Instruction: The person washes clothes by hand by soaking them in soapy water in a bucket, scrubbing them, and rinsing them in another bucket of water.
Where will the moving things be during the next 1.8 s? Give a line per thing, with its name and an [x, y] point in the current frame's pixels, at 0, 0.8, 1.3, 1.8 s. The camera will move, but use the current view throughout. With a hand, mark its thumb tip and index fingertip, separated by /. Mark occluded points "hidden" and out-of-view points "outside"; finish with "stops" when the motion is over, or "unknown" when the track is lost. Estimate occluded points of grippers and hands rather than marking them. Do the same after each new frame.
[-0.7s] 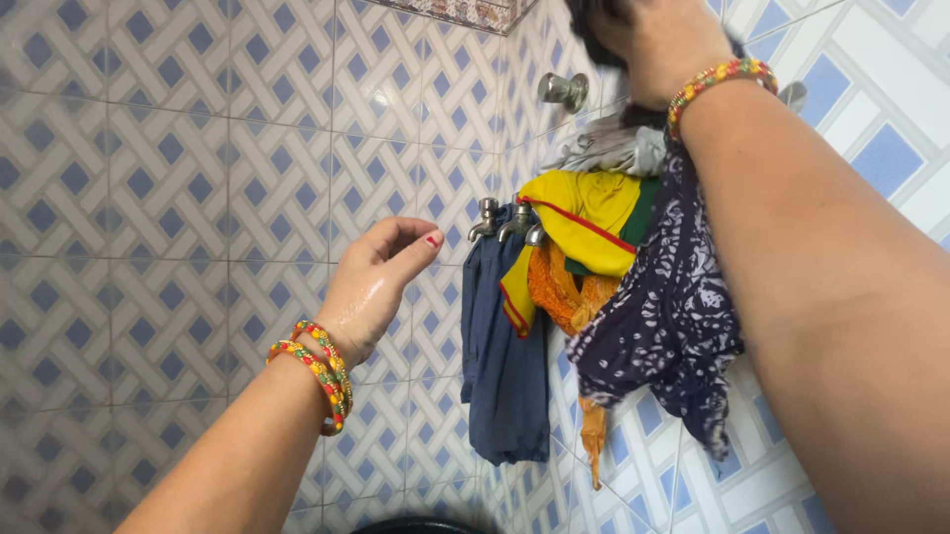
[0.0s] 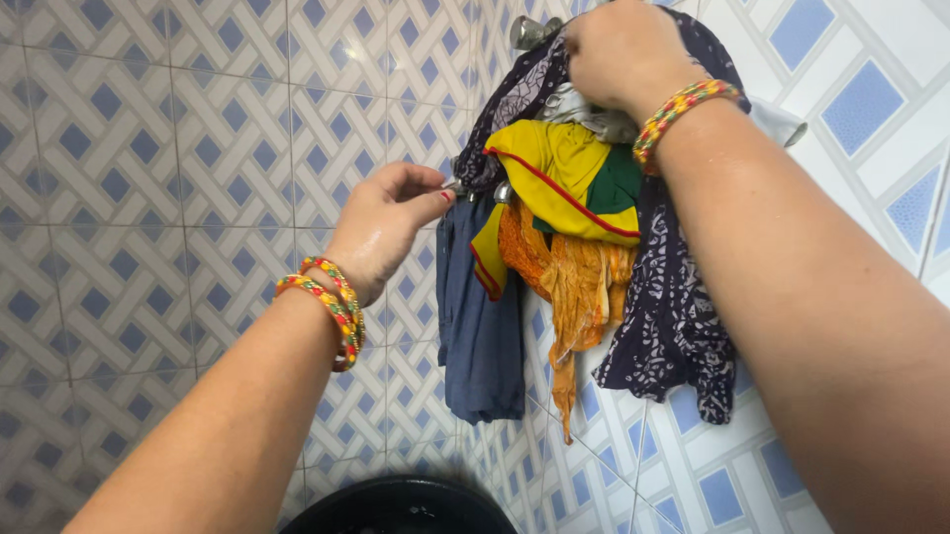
navy cloth with white print: [668, 260] [729, 248] [772, 240] [741, 283]
left hand: [447, 199]/[442, 188] [398, 257]/[393, 240] [481, 148]/[461, 67] [483, 200]/[490, 170]

